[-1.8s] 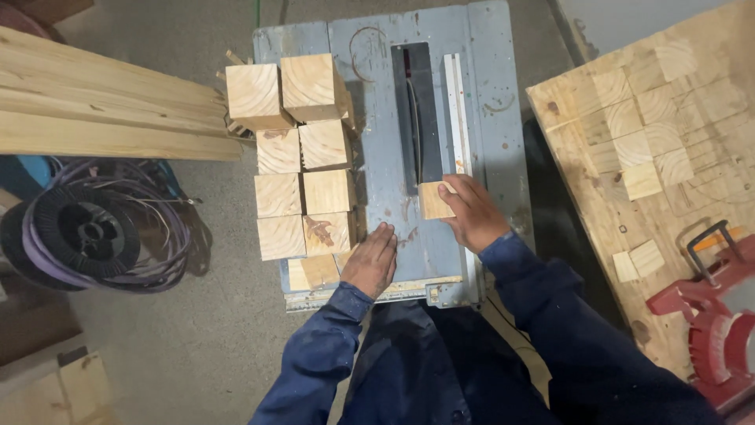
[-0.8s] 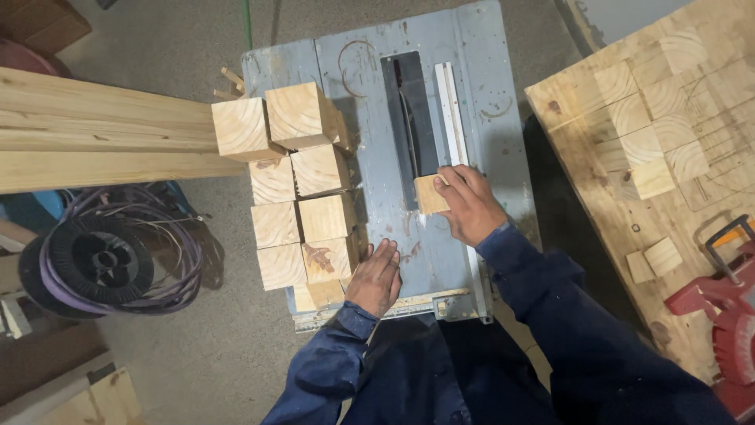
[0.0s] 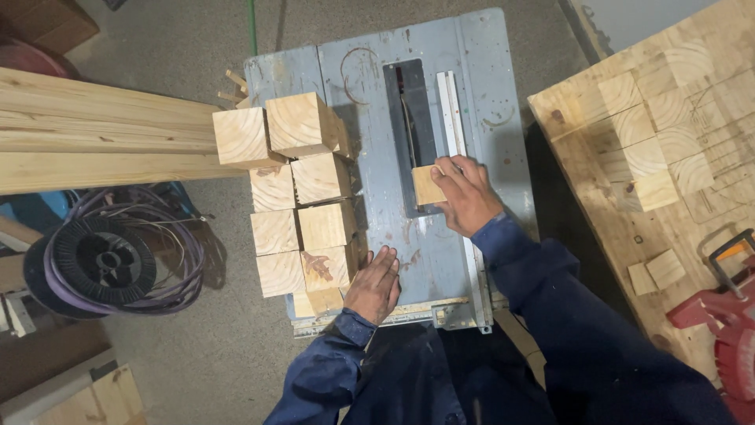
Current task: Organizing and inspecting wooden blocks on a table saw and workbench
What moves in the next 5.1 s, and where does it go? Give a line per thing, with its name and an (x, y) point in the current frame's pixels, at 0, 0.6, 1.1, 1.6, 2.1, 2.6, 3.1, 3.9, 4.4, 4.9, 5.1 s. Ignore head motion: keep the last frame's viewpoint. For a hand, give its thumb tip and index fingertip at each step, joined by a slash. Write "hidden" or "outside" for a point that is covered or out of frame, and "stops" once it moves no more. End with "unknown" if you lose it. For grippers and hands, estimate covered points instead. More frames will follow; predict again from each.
wooden cube block: (431, 184) (429, 171) (429, 144) (433, 180) (447, 275) (421, 249) (436, 243) (433, 220) (432, 211) (430, 200) (429, 194)
thin tan wood slice: hidden hidden (392, 230) (392, 230) (396, 240) (392, 274) (415, 287) (372, 299) stops
left hand: (398, 276)/(400, 260) (399, 275)/(401, 259) (399, 276)/(400, 260) (398, 276)/(398, 261) (409, 270)/(411, 249) (405, 307)/(401, 282) (414, 300)/(418, 283) (379, 319)/(376, 298) (366, 312)/(376, 299) stops
right hand: (433, 200)/(433, 172) (434, 188)/(431, 161) (431, 166)/(426, 133) (429, 200)/(433, 172) (448, 291)/(443, 263) (425, 261)/(408, 239) (442, 262)/(436, 234) (437, 237)/(436, 215) (436, 224)/(437, 207) (432, 214)/(436, 196) (432, 210)/(436, 192)

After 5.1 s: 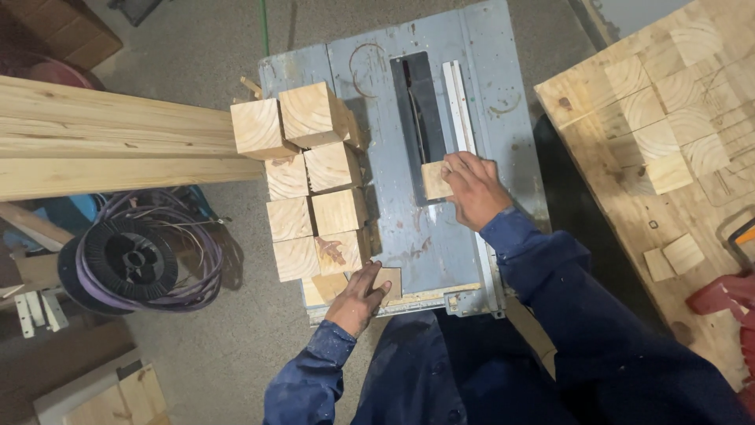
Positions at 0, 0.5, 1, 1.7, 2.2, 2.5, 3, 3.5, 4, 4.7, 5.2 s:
wooden cube block: (439, 179) (434, 164) (433, 144) (447, 197) (459, 281) (476, 263) (481, 264) (436, 262) (424, 249) (428, 250) (431, 259)
thin tan wood slice: (387, 283) (387, 283) (386, 285) (369, 310) (319, 292) stops
thin pale wood slice: hidden hidden (408, 172) (408, 172) (408, 172) (408, 172) (408, 263) (344, 291) stops
left hand: (380, 299)/(390, 287) (381, 298)/(390, 285) (377, 288)/(389, 276) (368, 330)/(356, 304) (370, 301)/(364, 280) (404, 226)/(402, 193) (407, 276)/(399, 248) (373, 307)/(372, 281) (422, 270)/(410, 232) (424, 271)/(413, 236) (432, 281)/(413, 246)
right hand: (442, 195)/(446, 177) (439, 179)/(440, 159) (438, 162)/(435, 138) (450, 222)/(450, 192) (455, 306)/(468, 270) (479, 297)/(511, 251) (505, 270)/(493, 260) (437, 285)/(440, 246) (436, 277)/(445, 249) (449, 291)/(451, 262) (445, 302)/(457, 268)

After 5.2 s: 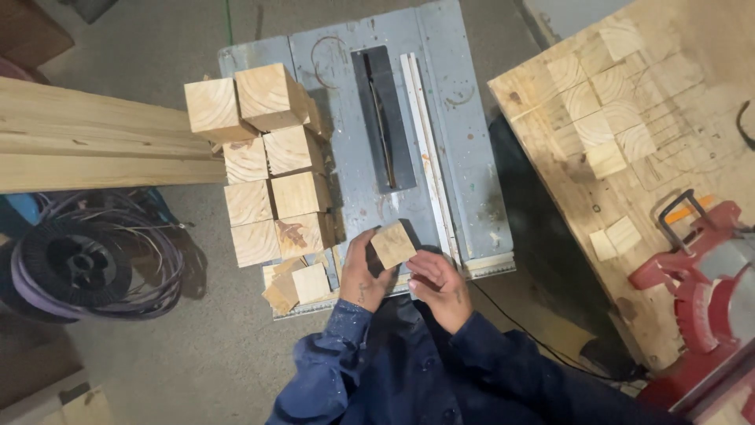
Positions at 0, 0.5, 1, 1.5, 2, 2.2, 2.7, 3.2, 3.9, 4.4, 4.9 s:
wooden cube block: (393, 244) (386, 243) (372, 209) (377, 202) (378, 195) (377, 193) (374, 182) (371, 165) (363, 133) (374, 174) (393, 226)
left hand: (395, 265)/(375, 230) (385, 266)/(363, 234) (368, 229)/(353, 194) (374, 218)/(360, 184) (370, 213)/(359, 180) (370, 211)/(359, 177) (364, 204)/(356, 166) (359, 189)/(349, 148) (351, 161)/(337, 121) (362, 190)/(351, 158) (379, 245)/(370, 210)
right hand: (408, 286)/(419, 253) (392, 293)/(402, 256) (374, 252)/(383, 225) (377, 245)/(386, 218) (370, 244)/(386, 212) (371, 242)/(387, 209) (364, 229)/(384, 197) (358, 215)/(378, 184) (345, 174)/(371, 145) (354, 226)/(379, 191) (372, 293)/(393, 246)

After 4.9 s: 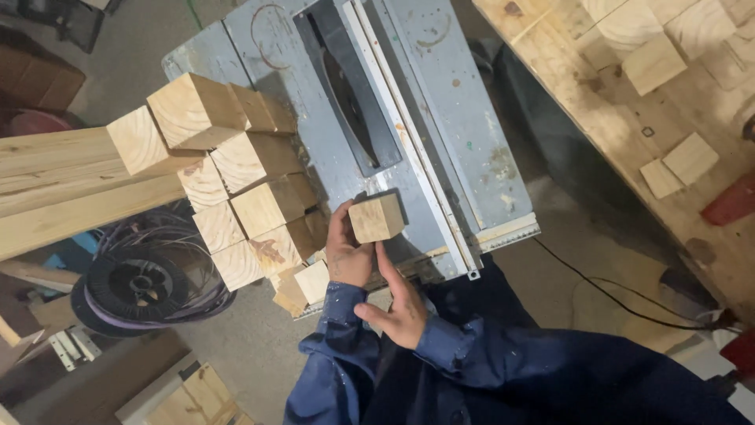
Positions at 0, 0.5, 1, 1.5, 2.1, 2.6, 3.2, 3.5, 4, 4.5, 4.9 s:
wooden cube block: (376, 218) (374, 246) (358, 193) (358, 178) (351, 167) (340, 143) (322, 108) (333, 130) (356, 166) (383, 276) outside
left hand: (371, 238)/(351, 203) (380, 267)/(347, 225) (367, 215)/(344, 180) (362, 195)/(347, 164) (356, 186)/(338, 155) (348, 168)/(328, 134) (334, 139)/(312, 98) (343, 158)/(322, 120) (358, 190)/(339, 158) (384, 301)/(363, 251) (365, 417)/(353, 359)
right hand: (355, 304)/(379, 242) (405, 284)/(409, 256) (370, 242)/(371, 219) (369, 228)/(373, 202) (359, 220)/(365, 191) (338, 208)/(348, 176) (342, 229)/(336, 206) (340, 229)/(336, 212) (338, 275)/(341, 251) (424, 293)/(417, 282) (382, 376)/(365, 332)

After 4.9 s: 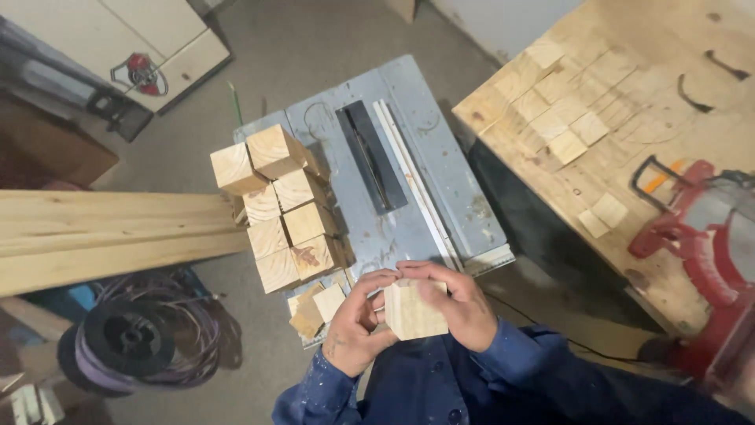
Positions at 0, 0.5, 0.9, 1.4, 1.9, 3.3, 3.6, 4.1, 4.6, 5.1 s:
wooden cube block: (416, 308) (437, 310) (508, 247) (583, 192) (536, 82) (514, 76) stops
wooden cube block: (272, 151) (272, 151) (272, 151) (272, 151) (272, 151) (282, 151) (398, 277) (402, 253) (402, 219) (408, 228)
left hand: (406, 323)/(397, 280) (416, 320)/(427, 278) (506, 275)/(473, 230) (562, 209)/(569, 170) (500, 275)/(473, 233) (286, 155)/(289, 131) (386, 292)/(379, 251) (404, 308)/(393, 281) (395, 272)/(387, 255) (397, 269)/(384, 253)
right hand: (419, 286)/(400, 273) (446, 301)/(431, 266) (539, 262)/(521, 212) (578, 207)/(570, 175) (528, 107)/(546, 82) (472, 301)/(470, 289) (436, 325)/(442, 267) (401, 276)/(403, 237) (405, 234)/(398, 209) (415, 241)/(408, 223)

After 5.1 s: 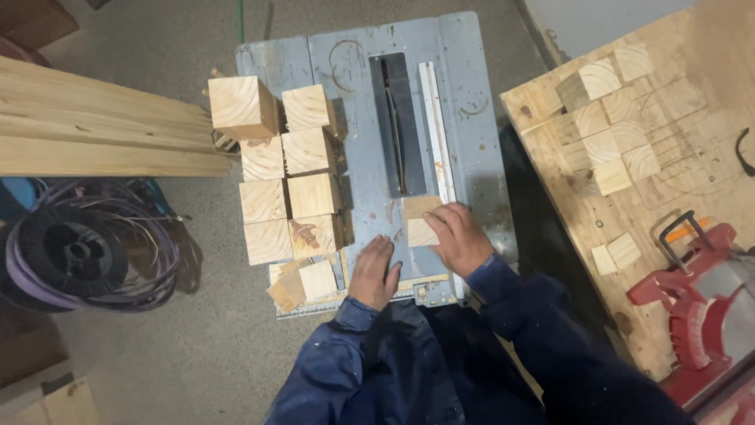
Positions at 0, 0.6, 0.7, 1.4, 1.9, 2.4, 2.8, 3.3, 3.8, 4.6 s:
wooden cube block: (422, 221) (419, 212) (417, 207) (416, 197) (414, 187) (413, 176) (411, 168) (410, 158) (410, 145) (409, 130)
thin wood offcut: hidden hidden hidden hidden hidden hidden hidden hidden (396, 151) (392, 200)
left hand: (401, 265)/(391, 244) (409, 232)/(407, 213) (407, 234)/(405, 214) (395, 256)/(399, 243) stops
right hand: (427, 238)/(425, 217) (423, 223)/(421, 204) (424, 221)/(421, 199) (422, 213)/(417, 189) (419, 201)/(420, 181) (419, 192)/(418, 173) (418, 186)/(417, 166) (416, 177)/(415, 155) (416, 166)/(414, 145) (414, 154)/(413, 130)

